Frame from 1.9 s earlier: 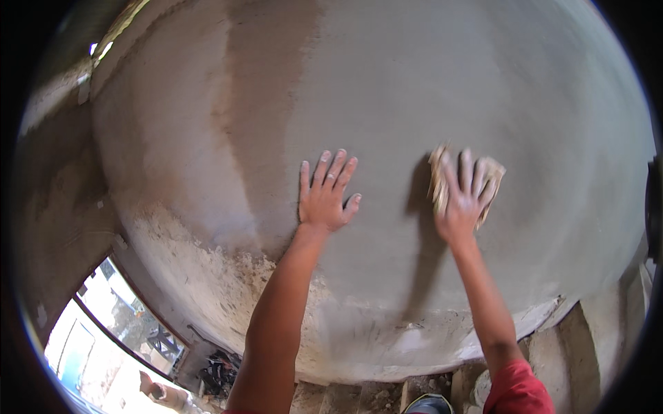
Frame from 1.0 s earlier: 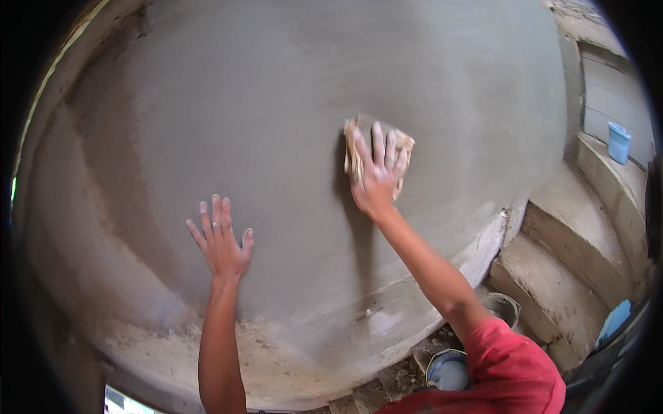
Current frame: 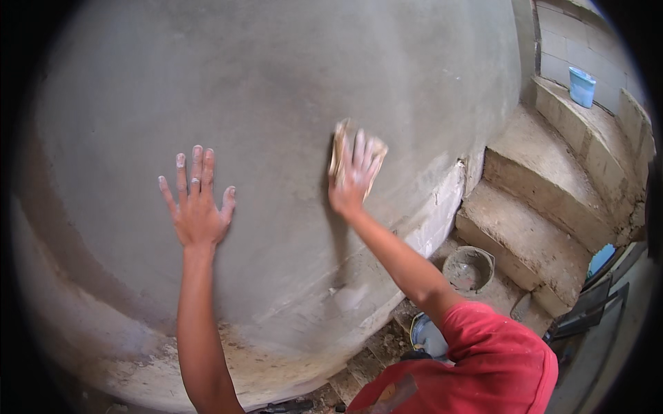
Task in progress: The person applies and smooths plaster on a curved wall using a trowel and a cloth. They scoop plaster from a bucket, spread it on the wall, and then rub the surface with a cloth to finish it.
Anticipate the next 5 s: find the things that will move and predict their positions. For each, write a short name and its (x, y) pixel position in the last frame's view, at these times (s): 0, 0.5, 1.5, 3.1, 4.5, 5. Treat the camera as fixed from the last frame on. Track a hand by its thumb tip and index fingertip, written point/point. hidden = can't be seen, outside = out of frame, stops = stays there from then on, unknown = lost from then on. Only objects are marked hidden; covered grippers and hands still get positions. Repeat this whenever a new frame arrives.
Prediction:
folded beige cloth pad: (357, 158) (378, 207) (436, 161) (434, 157) (426, 181) (398, 156)
left hand: (227, 187)/(211, 149) (243, 191)/(230, 152) (328, 170)/(340, 134) (370, 182)/(386, 153) (379, 178)/(391, 149) (304, 121)/(309, 79)
right hand: (333, 165)/(345, 136) (353, 207)/(365, 180) (420, 162)/(440, 157) (418, 165)/(436, 160) (408, 178)/(426, 171) (382, 156)/(399, 131)

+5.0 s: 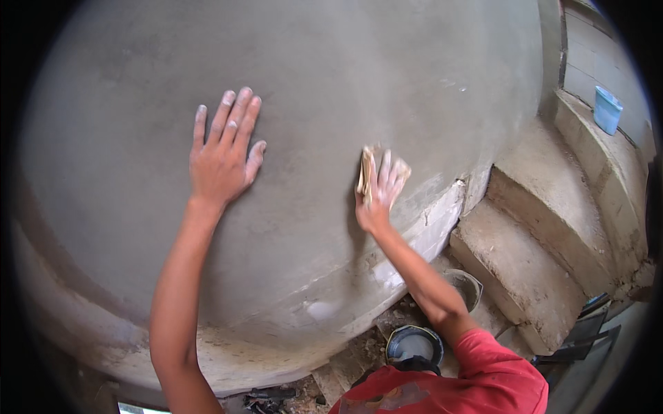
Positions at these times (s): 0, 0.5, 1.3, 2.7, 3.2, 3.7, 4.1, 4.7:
folded beige cloth pad: (382, 177) (351, 119) (303, 138) hidden outside hidden hidden (90, 203)
left hand: (262, 147)/(262, 101) (268, 139)/(260, 92) (179, 151)/(149, 113) (144, 162)/(107, 136) (141, 165)/(107, 139) (142, 165)/(108, 140) (141, 189)/(108, 164) (205, 237)/(176, 215)
right hand: (364, 175)/(385, 148) (334, 139)/(340, 100) (293, 151)/(272, 125) unknown

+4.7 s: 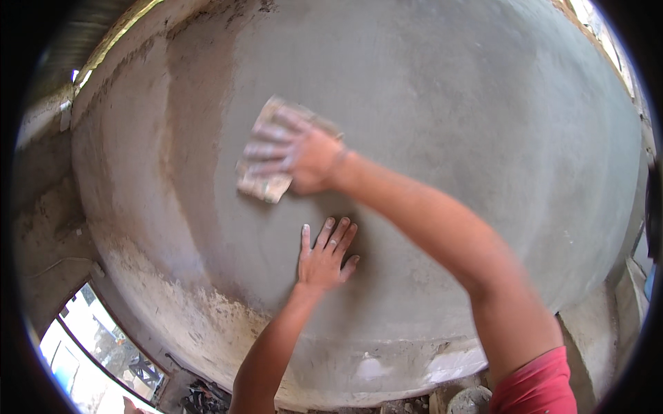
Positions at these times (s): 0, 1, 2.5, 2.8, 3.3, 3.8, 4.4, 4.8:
folded beige cloth pad: (285, 148) (453, 102) (414, 256) (519, 144) (436, 238) (430, 278) (447, 269) (522, 181)
left hand: (355, 256)/(350, 223) (344, 263)/(345, 232) (337, 286)/(349, 264) (353, 283)/(365, 262) (345, 284)/(359, 263) (348, 285)/(360, 262) (375, 276)/(393, 254) (396, 267)/(415, 242)
right hand: (286, 162)/(254, 154) (430, 107)/(425, 72) (410, 266)/(388, 253) (487, 146)/(496, 118) (434, 249)/(420, 230) (419, 285)/(410, 265) (429, 271)/(434, 248) (492, 182)/(510, 159)

